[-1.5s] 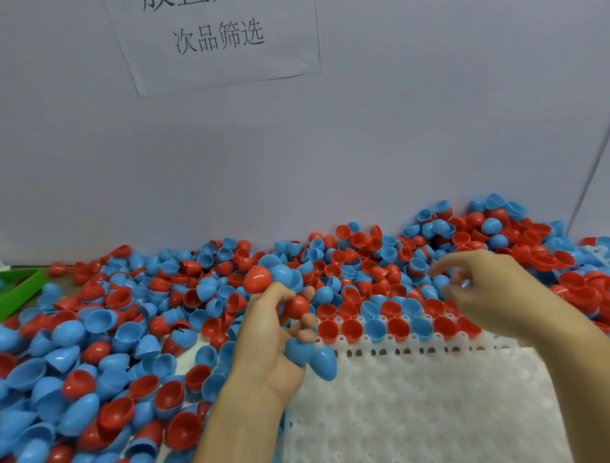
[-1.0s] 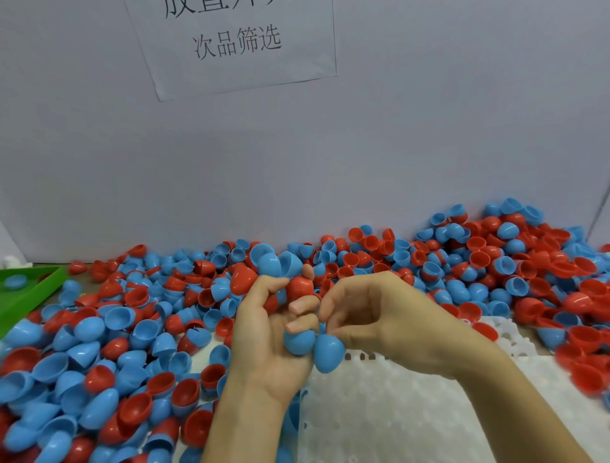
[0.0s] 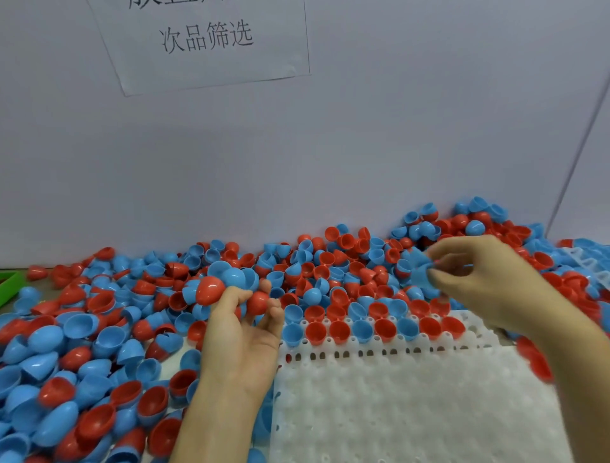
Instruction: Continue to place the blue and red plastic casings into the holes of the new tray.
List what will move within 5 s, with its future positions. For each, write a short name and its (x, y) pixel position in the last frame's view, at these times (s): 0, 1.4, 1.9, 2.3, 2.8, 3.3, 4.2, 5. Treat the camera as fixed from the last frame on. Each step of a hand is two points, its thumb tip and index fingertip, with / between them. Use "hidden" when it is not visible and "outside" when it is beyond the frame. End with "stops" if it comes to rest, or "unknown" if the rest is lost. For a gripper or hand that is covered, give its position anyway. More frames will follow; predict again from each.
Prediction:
small handful of red and blue casings: (232, 286) (296, 292) (288, 289) (302, 304) (302, 318) (297, 314) (250, 300) (283, 312)
blue plastic casing: (425, 279) (473, 326) stops
blue plastic casing: hidden hidden (275, 265) (310, 273) (329, 286) (303, 288) (281, 381) (288, 380)
blue plastic casing: hidden hidden hidden hidden (338, 257) (307, 262) (279, 355) (290, 353)
left hand: (263, 286)/(267, 275) (313, 294)/(322, 262) (294, 267)/(300, 259) (324, 283)/(318, 262) (313, 297)/(321, 278) (306, 278)/(323, 274) (258, 274)/(263, 267) (275, 272)/(289, 277)
right hand: (419, 272)/(414, 263) (285, 301)/(286, 270) (294, 305)/(279, 288) (311, 277)/(300, 255) (339, 245)/(330, 247) (320, 254)/(319, 243) (298, 357)/(301, 360) (296, 295)/(293, 298)

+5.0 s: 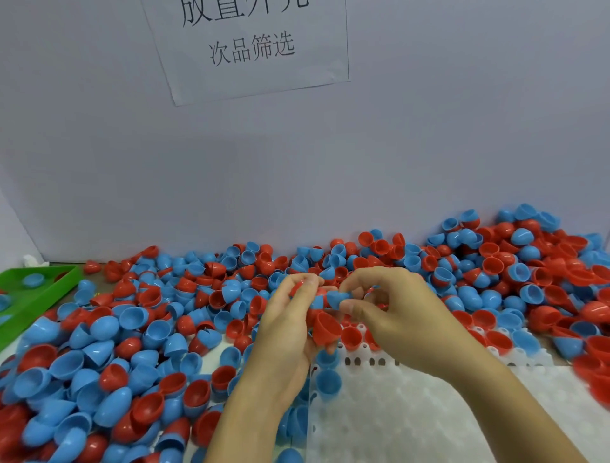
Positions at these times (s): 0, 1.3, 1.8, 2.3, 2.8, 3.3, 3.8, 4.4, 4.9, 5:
small handful of red and blue casings: (321, 315) (313, 321) (303, 317) (328, 329) (339, 348) (334, 350) (307, 326) (313, 320) hidden hidden
blue plastic casing: (336, 301) (365, 319) (353, 385) stops
blue plastic casing: hidden (361, 297) (349, 359) stops
red plastic casing: hidden hidden hidden (326, 314) (345, 282) (351, 291) (390, 339) (384, 384) stops
red plastic casing: hidden hidden hidden (323, 290) (336, 281) (348, 271) (378, 317) (378, 359) stops
red plastic casing: hidden hidden (300, 335) (318, 352) (328, 357) (320, 360) (305, 339) (314, 332) (351, 309) (362, 308)
red plastic casing: hidden hidden (311, 307) (345, 333) (354, 338) (349, 341) (310, 312) (311, 304) (342, 287) (353, 285)
left hand: (315, 275)/(328, 281) (307, 268)/(324, 278) (307, 277)/(325, 285) (315, 267)/(342, 283) (336, 268)/(354, 284) (345, 281)/(360, 288) (300, 283)/(322, 295) (304, 275)/(320, 293) (338, 290)/(343, 280) (334, 285)/(342, 281)
right hand: (335, 299)/(334, 302) (358, 306)/(358, 298) (355, 358)/(358, 362) (332, 294)/(327, 303) (348, 279)/(354, 278) (348, 290)/(346, 266) (383, 331)/(386, 340) (327, 317)/(324, 301) (341, 299)/(334, 297) (351, 296)/(346, 299)

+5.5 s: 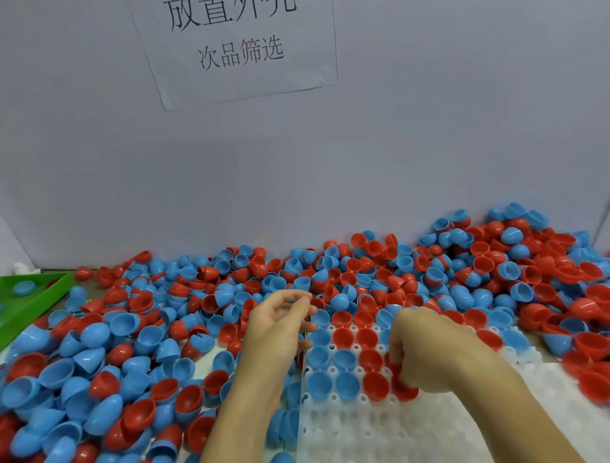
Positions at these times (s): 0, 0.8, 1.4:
left hand: (304, 297)/(311, 293) (345, 297)/(333, 300) (366, 296)/(347, 253)
right hand: (412, 363)/(395, 353) (406, 333)/(410, 338) (415, 323)/(420, 338)

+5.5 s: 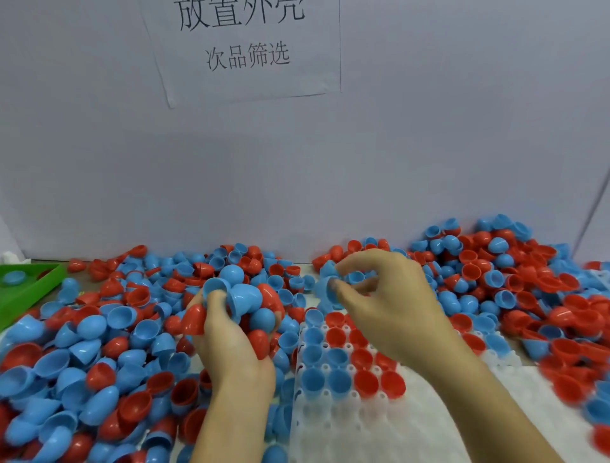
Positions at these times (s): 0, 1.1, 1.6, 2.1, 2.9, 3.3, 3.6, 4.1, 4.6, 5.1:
large handful of red and blue casings: (238, 305) hidden hidden (300, 309) (332, 322) (331, 320) (321, 319) (305, 313) (316, 319) (315, 319)
blue plastic casing: (330, 289) (421, 386) stops
blue plastic casing: (329, 271) (413, 361) hidden hidden hidden hidden hidden hidden hidden (413, 361)
blue plastic casing: hidden hidden hidden hidden (353, 278) (359, 271) (369, 260) (334, 286) (348, 294) (347, 299)
right hand: (327, 278)/(326, 273) (424, 367)/(406, 354) (335, 325)/(330, 298) (337, 314)/(332, 283) (349, 269)/(346, 256) (360, 267)/(356, 245) (380, 260)/(366, 236) (337, 284)/(326, 262) (346, 285)/(343, 273) (371, 300)/(335, 277)

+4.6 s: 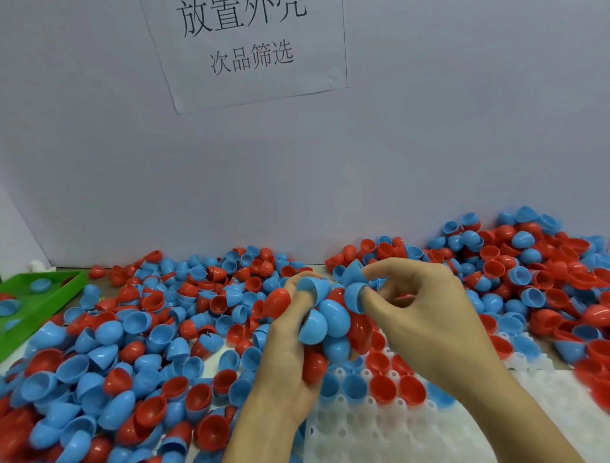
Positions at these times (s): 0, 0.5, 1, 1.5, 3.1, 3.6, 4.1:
large handful of red and blue casings: (326, 323) (325, 322) (322, 320) (334, 321) hidden (327, 324) (342, 338)
blue plastic casing: (356, 297) (358, 302) (413, 296) (476, 384) (475, 397) stops
blue plastic casing: (354, 274) (350, 273) (407, 317) (462, 360) hidden (457, 367) (457, 367)
red plastic casing: hidden hidden hidden hidden (373, 300) (407, 275) (372, 292)
red plastic casing: hidden hidden hidden hidden hidden (380, 298) (380, 314)
left hand: (332, 284)/(341, 285) (324, 280)/(332, 282) (316, 284)/(336, 289) (326, 286)/(349, 287) unknown
right hand: (357, 286)/(352, 274) (384, 302)/(345, 278) (413, 301)/(407, 281) (480, 371)/(469, 372) (364, 300)/(355, 286) (397, 274)/(394, 256) (368, 283)/(361, 263)

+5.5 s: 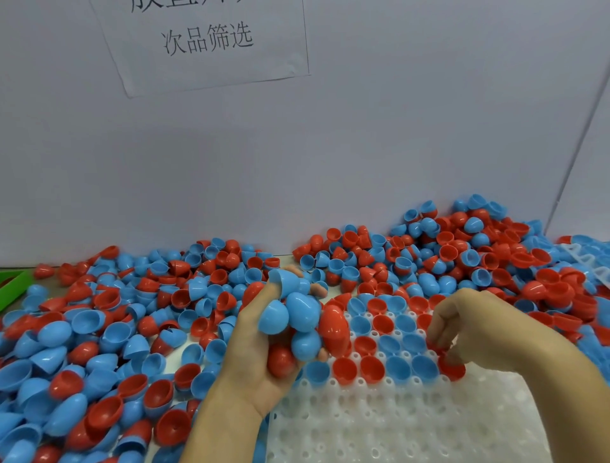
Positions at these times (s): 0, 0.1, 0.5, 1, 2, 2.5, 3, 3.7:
large handful of red and blue casings: (297, 317) (301, 318) (292, 311) (297, 311) (302, 317) (308, 319) (308, 320) (313, 316)
red plastic casing: hidden hidden (323, 302) (346, 274) (339, 293) (335, 300) (359, 292) (478, 366)
red plastic casing: hidden hidden hidden (330, 300) (334, 271) (324, 288) (387, 312) (462, 341)
left hand: (287, 271)/(317, 287) (293, 268)/(320, 287) (271, 272)/(309, 283) (278, 272)/(311, 287) (292, 276)/(322, 286) (303, 275)/(336, 289) (312, 282)/(336, 295) (300, 278)/(332, 288)
right hand: (459, 352)/(429, 348) (446, 347)/(423, 335) (330, 337)/(319, 294) (338, 265)/(333, 263) (340, 283)/(331, 280) (338, 283)/(318, 291) (353, 288)/(360, 269) (492, 350)/(471, 355)

